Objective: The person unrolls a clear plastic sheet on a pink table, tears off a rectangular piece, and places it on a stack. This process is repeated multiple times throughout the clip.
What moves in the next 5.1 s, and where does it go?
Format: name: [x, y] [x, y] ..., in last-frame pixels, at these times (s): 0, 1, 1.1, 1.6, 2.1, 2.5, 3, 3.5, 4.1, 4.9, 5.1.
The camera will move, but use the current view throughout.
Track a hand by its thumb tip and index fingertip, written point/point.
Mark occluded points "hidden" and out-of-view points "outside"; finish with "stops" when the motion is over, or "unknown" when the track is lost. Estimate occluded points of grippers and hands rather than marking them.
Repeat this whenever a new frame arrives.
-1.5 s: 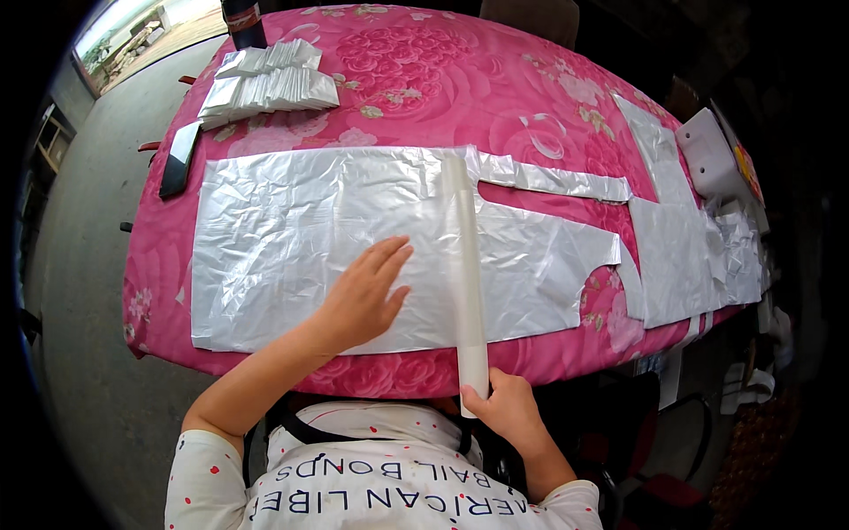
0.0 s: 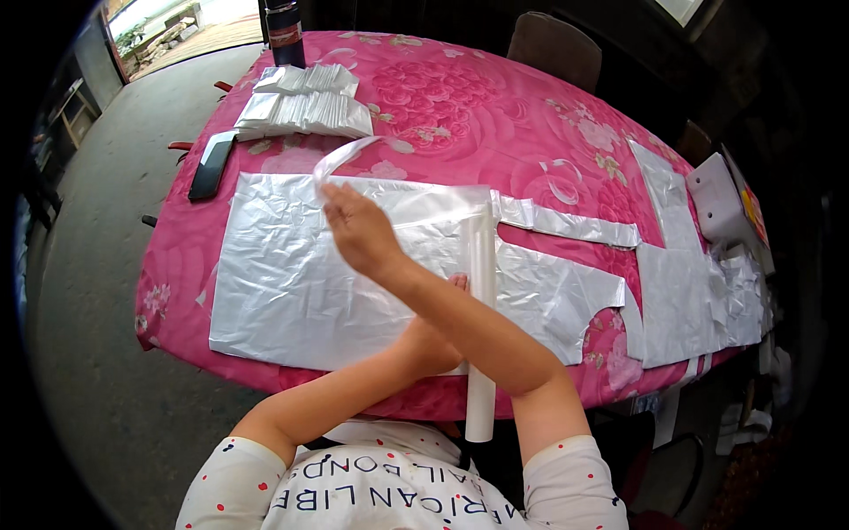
white plastic tube: [480, 307] [482, 315] [481, 315] [345, 297] [280, 292] [257, 282] [313, 290] [346, 320] [337, 366] [383, 403] [384, 336]
translucent plastic apron sheet: [378, 258] [378, 271] [378, 271] [330, 273] [280, 272] [259, 266] [319, 257] [361, 284] [353, 342] [438, 299] [409, 300]
left hand: [473, 334]/[468, 289] [465, 208]/[473, 210] [474, 232]/[485, 231] outside outside [263, 391]/[221, 346] [290, 409]/[312, 381] [317, 372]/[335, 379] [294, 409]/[320, 429] [304, 425]/[301, 398] [360, 353]/[360, 323]
right hand: [338, 207]/[338, 194] [495, 353]/[493, 317] [492, 354]/[489, 318] [344, 359]/[325, 323] [255, 313]/[244, 285] [233, 278]/[232, 235] [293, 243]/[306, 227] [336, 284]/[354, 265] [403, 271]/[406, 276] [499, 217]/[497, 222] [454, 217]/[454, 221]

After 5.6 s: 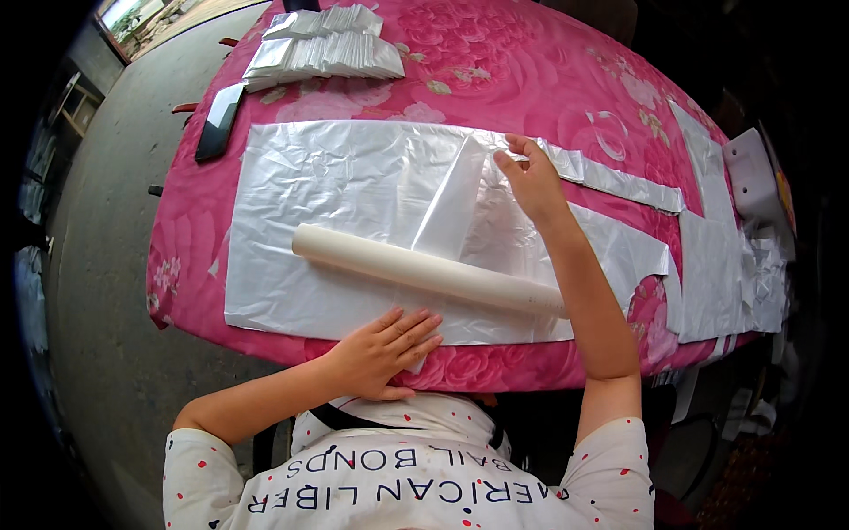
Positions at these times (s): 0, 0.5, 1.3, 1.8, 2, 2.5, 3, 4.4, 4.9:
white plastic tube: [435, 273] [551, 217] [453, 170] [448, 177] stops
translucent plastic apron sheet: [442, 238] [436, 254] [430, 263] [430, 289] [428, 296] [433, 252] [434, 250] [438, 291] [438, 309]
left hand: [414, 393]/[438, 334] [419, 396]/[450, 347] [415, 386]/[444, 365] [401, 376]/[428, 351] [399, 352]/[426, 308] [425, 318]/[425, 262] [418, 302]/[427, 256] [417, 349]/[430, 339] [409, 347]/[430, 330]
right hand: [487, 166]/[492, 153] [549, 250]/[555, 214] [472, 195]/[456, 163] [450, 337]/[429, 313] [452, 327]/[437, 308] [445, 269]/[453, 284] [456, 285]/[440, 252] [459, 345]/[449, 339] [458, 341]/[448, 331]

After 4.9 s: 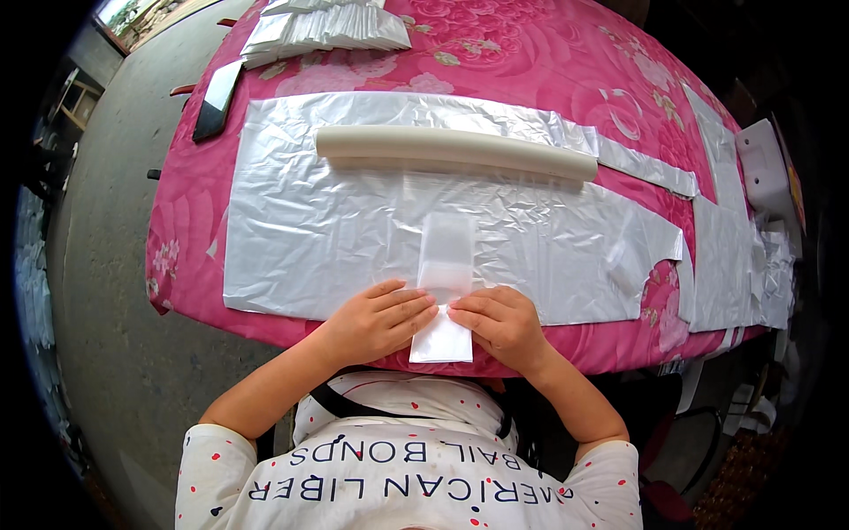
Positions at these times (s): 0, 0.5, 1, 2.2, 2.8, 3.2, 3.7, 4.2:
white plastic tube: [458, 148] [458, 148] [458, 148] [458, 148] [458, 148] [458, 148] [458, 148] [441, 216]
translucent plastic apron sheet: [444, 289] [446, 258] [453, 257] [350, 332] [420, 79] [448, 48] [439, 37] [439, 37]
left hand: [414, 329]/[436, 311] [425, 279]/[407, 228] [462, 294]/[449, 225] [328, 367]/[336, 363] [321, 302]/[323, 266] [332, 301]/[336, 269] [340, 304]/[346, 274] [427, 301]/[411, 230]
right hand: [465, 323]/[455, 312] [465, 268]/[471, 281] [463, 261]/[471, 280] [313, 375]/[297, 332] [443, 82]/[439, 86] [459, 51]/[468, 52] [457, 90]/[467, 76] [460, 256]/[473, 218]

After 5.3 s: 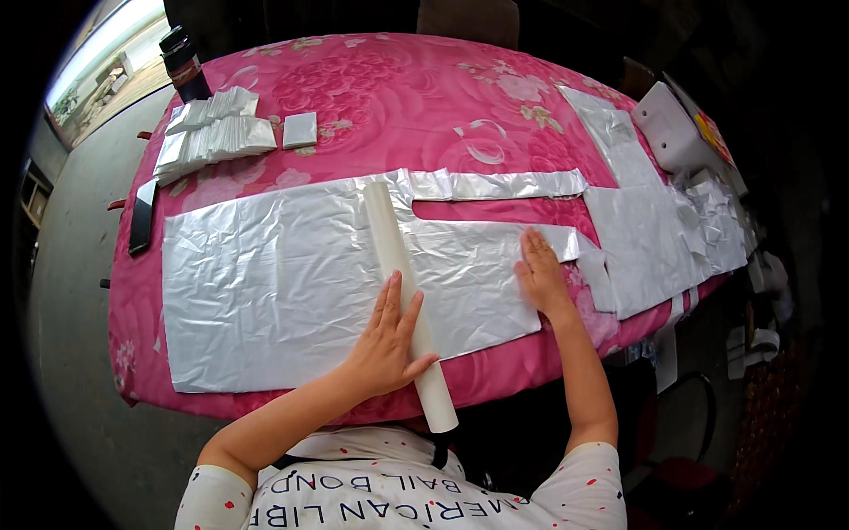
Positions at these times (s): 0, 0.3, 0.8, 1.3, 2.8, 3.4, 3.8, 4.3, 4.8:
white plastic tube: [407, 302] [416, 304] [415, 297] [416, 304] [407, 304] [407, 304] [407, 304] [407, 304] [348, 320]
translucent plastic apron sheet: [371, 272] [376, 274] [372, 277] [324, 284] [310, 262] [311, 270] [330, 268] [301, 281] [292, 295]
left hand: [435, 356]/[421, 293] [447, 353]/[439, 297] [415, 318]/[417, 304] [217, 304]/[216, 286] [406, 310]/[393, 266] [375, 309]/[371, 260] [311, 286]/[296, 245] [357, 199]/[374, 202] [267, 235]/[294, 242]
right hand: [520, 265]/[525, 237] [586, 257]/[589, 247] [421, 358]/[428, 343] [422, 399]/[452, 389] [292, 182]/[288, 158] [387, 228]/[351, 199] [446, 188]/[444, 177] [526, 237]/[542, 209] [333, 383]/[313, 351]

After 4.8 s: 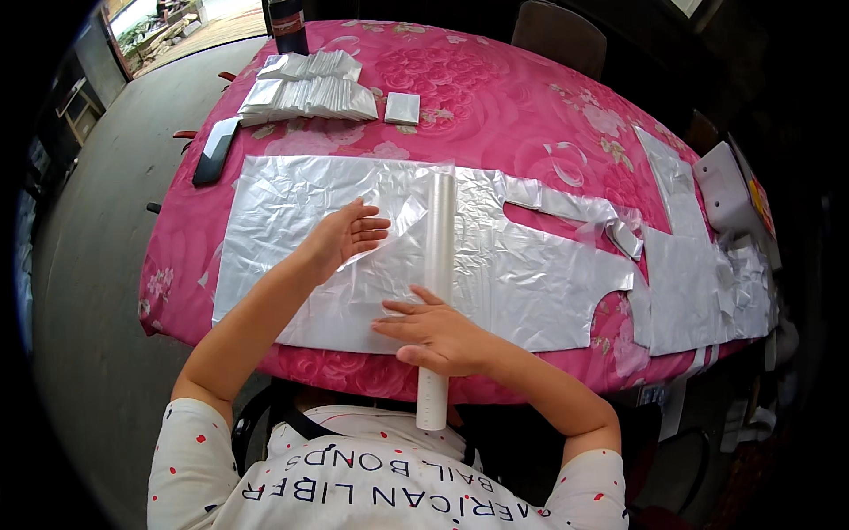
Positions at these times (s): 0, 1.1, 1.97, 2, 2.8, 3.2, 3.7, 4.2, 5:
white plastic tube: [436, 294] [255, 276] [301, 222] [301, 222] [347, 247] [323, 329] [320, 353] [320, 356] [364, 323]
translucent plastic apron sheet: [365, 262] [276, 248] [318, 196] [320, 196] [374, 220] [346, 297] [347, 321] [347, 328] [410, 278]
left hand: [358, 198]/[379, 212] [282, 392]/[267, 342] [320, 356]/[314, 334] [319, 357]/[315, 336] [282, 330]/[333, 344] [306, 368]/[319, 376] [301, 398]/[313, 399] [304, 402]/[313, 398] [342, 349]/[349, 311]
right hand: [402, 353]/[381, 320] [250, 254]/[280, 207] [308, 296]/[313, 263] [309, 298]/[312, 264] [303, 350]/[310, 329] [340, 382]/[343, 376] [406, 253]/[407, 245] [396, 250]/[399, 256] [454, 201]/[458, 206]

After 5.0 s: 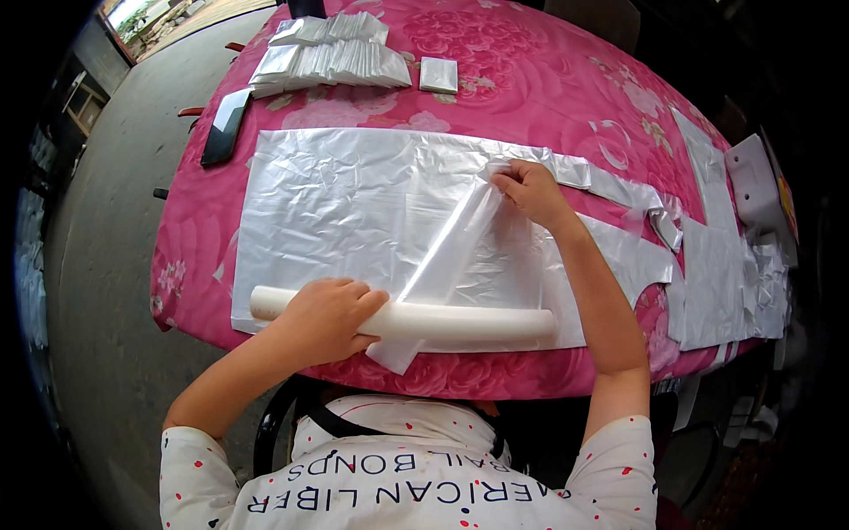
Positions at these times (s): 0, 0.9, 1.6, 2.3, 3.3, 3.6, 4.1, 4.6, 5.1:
white plastic tube: [405, 319] [504, 236] [454, 200] [456, 175] stops
translucent plastic apron sheet: [444, 258] [433, 265] [427, 269] [423, 299] [438, 243] [433, 243] [428, 281] [426, 254] [433, 256]
left hand: [378, 346]/[386, 304] [432, 401]/[446, 339] [415, 384]/[447, 352] [397, 379]/[426, 359] [430, 317]/[424, 263] [415, 293]/[425, 251] [400, 323]/[419, 292] [407, 268]/[382, 221] [456, 305]/[424, 229]
right hand: [498, 179]/[501, 185] [520, 271]/[526, 232] [485, 220]/[474, 185] [449, 336]/[424, 310] [446, 278]/[457, 252] [458, 278]/[437, 246] [450, 306]/[436, 297] [441, 256]/[454, 276] [440, 260]/[454, 276]

